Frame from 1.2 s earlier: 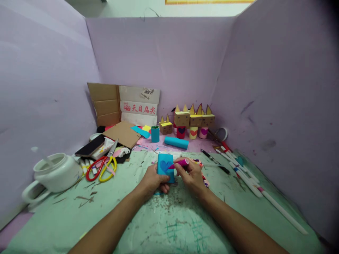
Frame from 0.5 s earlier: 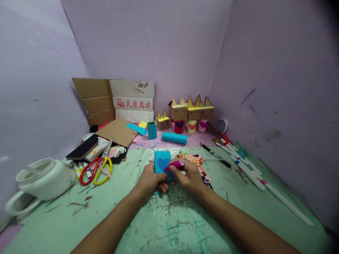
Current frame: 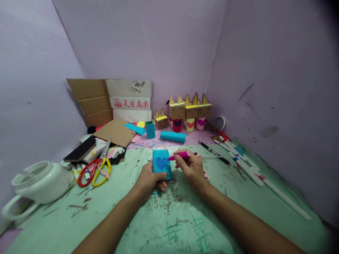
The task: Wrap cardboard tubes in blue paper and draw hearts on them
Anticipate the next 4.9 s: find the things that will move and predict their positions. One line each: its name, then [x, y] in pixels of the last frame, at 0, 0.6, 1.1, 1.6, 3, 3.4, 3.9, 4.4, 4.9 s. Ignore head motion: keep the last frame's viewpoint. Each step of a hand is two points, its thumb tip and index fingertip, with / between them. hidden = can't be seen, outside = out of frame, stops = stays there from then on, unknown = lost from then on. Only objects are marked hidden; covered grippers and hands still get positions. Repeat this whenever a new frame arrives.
pink marker: [181, 155] [182, 155] [181, 157] [179, 159] [177, 161] [178, 160] [177, 163] [174, 166] [174, 165]
right hand: [174, 156]/[173, 157] [177, 155]/[176, 155] [176, 157]/[175, 156] [174, 159]/[173, 158] [172, 162]/[171, 161] [173, 162]/[172, 160] [171, 164]/[170, 164] stops

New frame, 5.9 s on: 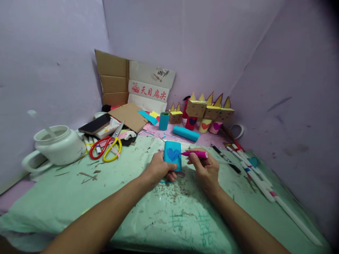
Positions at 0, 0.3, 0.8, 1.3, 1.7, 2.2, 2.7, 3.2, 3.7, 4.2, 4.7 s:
pink marker: [195, 154] [196, 153] [194, 153] [194, 155] [192, 157] [190, 158] [199, 154] [194, 155] stops
right hand: [190, 153]/[189, 152] [191, 153]/[190, 152] [189, 153]/[188, 152] [188, 155]/[187, 154] [187, 156]/[185, 155] [185, 158]/[183, 158] [194, 152]/[192, 152] [189, 155]/[187, 154] stops

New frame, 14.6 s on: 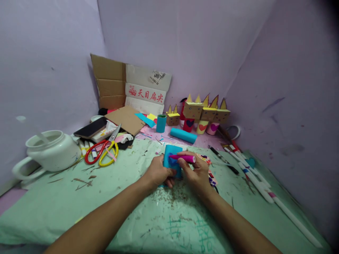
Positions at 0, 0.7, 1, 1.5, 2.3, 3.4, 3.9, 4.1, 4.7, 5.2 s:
pink marker: [184, 158] [185, 160] [184, 158] [187, 159] [189, 158] [187, 159] [190, 158] [187, 159] [186, 160] [192, 158]
right hand: [180, 159]/[177, 158] [181, 160]/[177, 160] [180, 159]/[177, 158] [183, 158]/[180, 158] [184, 158]/[181, 159] [182, 160]/[179, 160] [184, 158]/[181, 157] [183, 159]/[180, 158] [182, 161]/[179, 160] [187, 158]/[184, 159]

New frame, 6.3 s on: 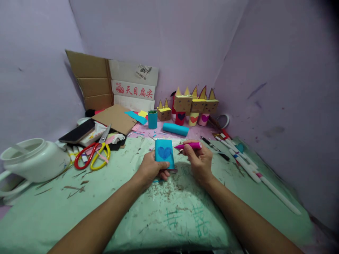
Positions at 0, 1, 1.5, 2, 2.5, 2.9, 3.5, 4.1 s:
pink marker: [189, 146] [180, 153] [184, 150] [178, 153] [178, 153] [177, 153] [179, 155] [179, 152]
right hand: [184, 146]/[182, 146] [176, 153]/[174, 154] [178, 150]/[177, 150] [174, 154]/[171, 153] [174, 154]/[171, 152] [174, 154]/[170, 153] [174, 155]/[171, 156] [175, 153]/[172, 152]

